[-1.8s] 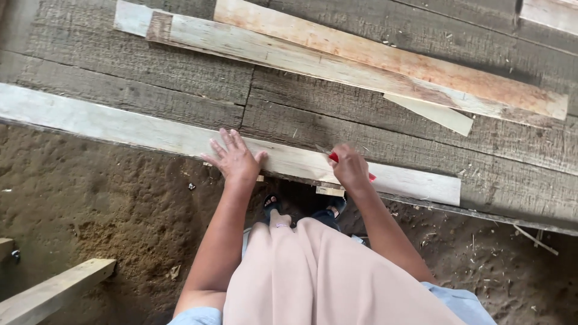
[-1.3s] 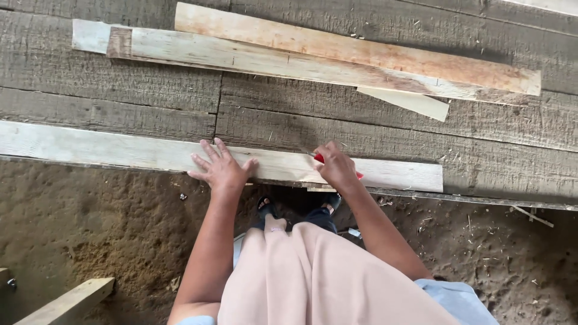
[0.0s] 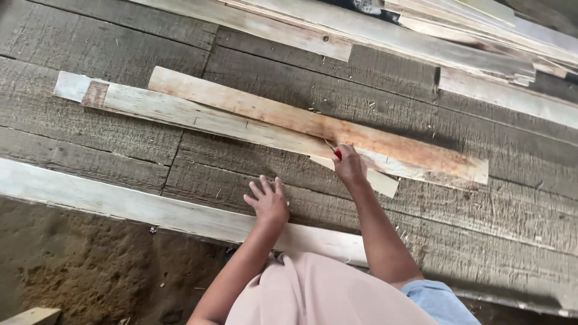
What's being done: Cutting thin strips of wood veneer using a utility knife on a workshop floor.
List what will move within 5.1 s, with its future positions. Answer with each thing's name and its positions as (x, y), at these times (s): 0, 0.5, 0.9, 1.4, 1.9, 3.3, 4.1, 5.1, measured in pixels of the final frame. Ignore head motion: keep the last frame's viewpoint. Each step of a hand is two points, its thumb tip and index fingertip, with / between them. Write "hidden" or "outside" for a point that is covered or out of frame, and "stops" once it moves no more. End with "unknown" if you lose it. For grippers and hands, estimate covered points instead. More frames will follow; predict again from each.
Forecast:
red utility knife: (339, 154) (347, 154) (362, 169) (362, 211) (360, 171) (353, 197) (381, 190) (382, 186)
veneer strip with dark brown stain: (275, 136) (298, 139) (285, 152) (253, 170) (288, 178) (306, 186) stops
long speckled veneer strip: (95, 94) (95, 94) (95, 94) (95, 94) (95, 94) (280, 152) (316, 173) (292, 160)
left hand: (286, 204)/(276, 181) (290, 205)/(276, 182) (283, 165)/(278, 159) (263, 168)/(263, 176) (287, 183)/(292, 191) (261, 156)/(262, 160) (262, 164)/(264, 160) (293, 162)/(284, 157)
right hand: (334, 159)/(336, 154) (340, 163)/(341, 138) (352, 181)/(355, 152) (353, 204)/(355, 202) (353, 174)/(359, 162) (339, 193)/(341, 191) (389, 177)/(391, 161) (379, 175)/(381, 173)

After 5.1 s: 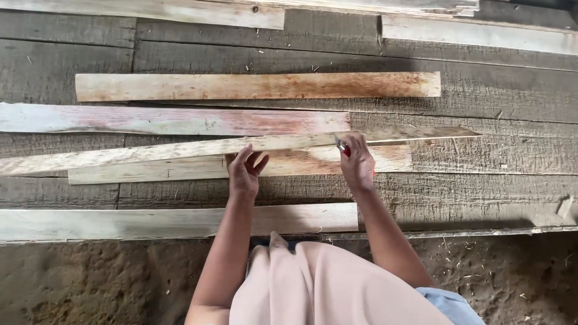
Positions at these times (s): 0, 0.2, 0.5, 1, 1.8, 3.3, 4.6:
red utility knife: (347, 152) (348, 148) (347, 155) (312, 167) (366, 162) (450, 150) (429, 149)
long speckled veneer strip: (235, 145) (238, 146) (247, 143) (208, 150) (284, 153) (479, 138) (574, 135)
left hand: (250, 147)/(241, 144) (244, 141)/(232, 143) (209, 140)/(213, 145) (169, 148)/(166, 143) (246, 146)/(255, 150) (378, 150)/(373, 149) (346, 146)/(343, 142)
right hand: (341, 141)/(342, 139) (339, 142)/(342, 137) (342, 144)/(338, 138) (309, 155)/(303, 145) (366, 157)/(365, 143) (445, 142)/(445, 131) (425, 152)/(428, 139)

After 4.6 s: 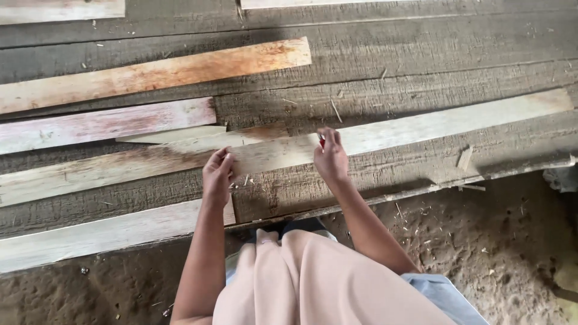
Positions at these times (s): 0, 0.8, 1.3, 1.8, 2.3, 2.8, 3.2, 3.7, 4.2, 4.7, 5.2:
red utility knife: (322, 143) (366, 147) (373, 154) (377, 154) (381, 152) (388, 153) (392, 154) (390, 156) (394, 157) (390, 157) (416, 141)
long speckled veneer strip: (397, 132) (459, 146) (472, 150) (464, 148) (461, 146) (464, 148) (467, 147) (464, 150) (465, 149) (460, 153) (442, 74)
left hand: (230, 155)/(228, 150) (299, 158)/(293, 153) (322, 171)/(320, 153) (312, 174)/(307, 167) (332, 176)/(323, 160) (341, 176)/(338, 157) (345, 165)/(344, 158) (343, 164)/(349, 158) (326, 165)/(335, 156) (350, 165)/(347, 159) (354, 145)/(352, 139)
right hand: (319, 147)/(319, 133) (366, 152)/(364, 146) (376, 161)/(374, 154) (378, 160)/(377, 151) (383, 154)/(380, 147) (390, 158)/(387, 149) (391, 158)/(391, 150) (390, 162)/(391, 151) (390, 164)/(392, 151) (388, 164)/(387, 151) (403, 131)/(419, 126)

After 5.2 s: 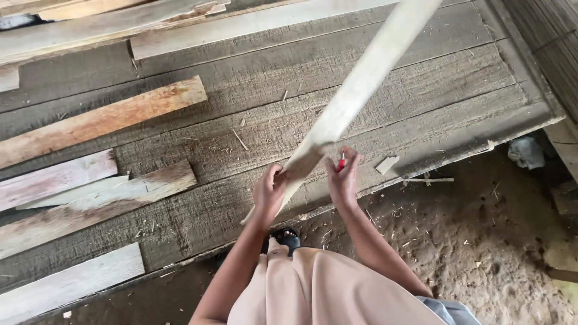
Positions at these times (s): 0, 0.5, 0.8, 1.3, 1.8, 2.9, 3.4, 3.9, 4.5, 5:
red utility knife: (341, 164) (323, 145) (362, 145) (336, 167) (326, 180) (298, 188) (322, 176) (332, 175) (330, 178) (325, 186)
long speckled veneer strip: (352, 95) (248, 64) (175, 154) (284, 168) (309, 184) (362, 180) (383, 164) (395, 162) (399, 164) (401, 180)
left hand: (286, 177)/(284, 172) (265, 148)/(255, 129) (198, 160)/(197, 156) (307, 186)/(310, 185) (270, 207)/(266, 180) (221, 223)/(202, 223) (253, 223)/(244, 216) (251, 212)/(244, 206) (253, 214)/(245, 210) (251, 221)/(245, 211)
right hand: (326, 157)/(342, 149) (315, 148)/(316, 133) (355, 147)/(355, 142) (347, 171)/(324, 143) (322, 182)/(314, 164) (295, 196)/(293, 186) (322, 185)/(320, 176) (326, 184)/(330, 173) (328, 188)/(330, 176) (328, 193)/(328, 190)

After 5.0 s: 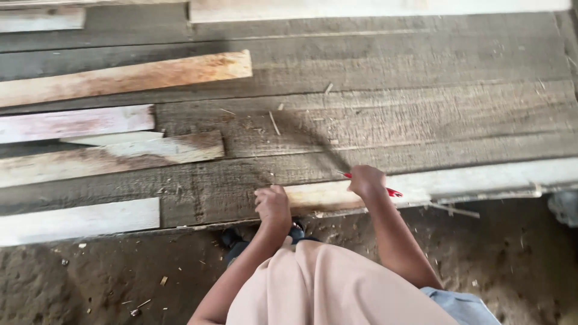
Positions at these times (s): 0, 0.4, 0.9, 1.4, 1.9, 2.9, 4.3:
red utility knife: (354, 178) (303, 169) (228, 160) (270, 136) (280, 132) (227, 170) (216, 149)
veneer strip with dark brown stain: (72, 162) (72, 162) (72, 162) (159, 167) (196, 160) (122, 180) (123, 200)
long speckled veneer strip: (433, 184) (409, 223) (435, 172) stops
left hand: (274, 198)/(271, 187) (258, 205)/(250, 205) (188, 186)/(184, 190) (173, 173)/(160, 171) (181, 167)/(184, 171) (137, 180)/(136, 182) (202, 184)/(189, 164)
right hand: (356, 185)/(356, 182) (302, 175)/(301, 173) (224, 169)/(215, 140) (265, 140)/(266, 134) (274, 139)/(274, 130) (229, 173)/(215, 154) (208, 155)/(213, 145)

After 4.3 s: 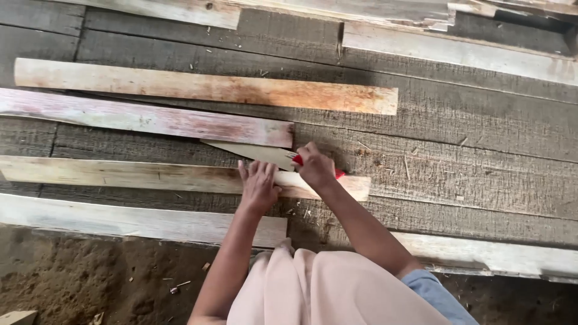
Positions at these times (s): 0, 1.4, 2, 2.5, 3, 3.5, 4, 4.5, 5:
red utility knife: (302, 161) (390, 171) (343, 218) (331, 216) (323, 217) (323, 216) (326, 213) (338, 180) (328, 170)
short pale wooden straightedge: (257, 153) (346, 115) (330, 166) (330, 165) (331, 164) (331, 164) (331, 165) (327, 169) (324, 163)
left hand: (279, 191)/(274, 170) (297, 179)/(299, 158) (316, 183)/(320, 159) (317, 182)/(318, 158) (320, 183)/(318, 160) (322, 185)/(319, 160) (322, 185)/(319, 160) (313, 189)/(316, 162) (313, 191)/(316, 162)
right hand: (293, 165)/(299, 156) (370, 164)/(374, 158) (327, 214)/(330, 211) (325, 217)/(328, 211) (306, 215)/(327, 202) (312, 221)/(329, 202) (319, 221)/(330, 200) (335, 178)/(336, 178) (325, 170)/(329, 170)

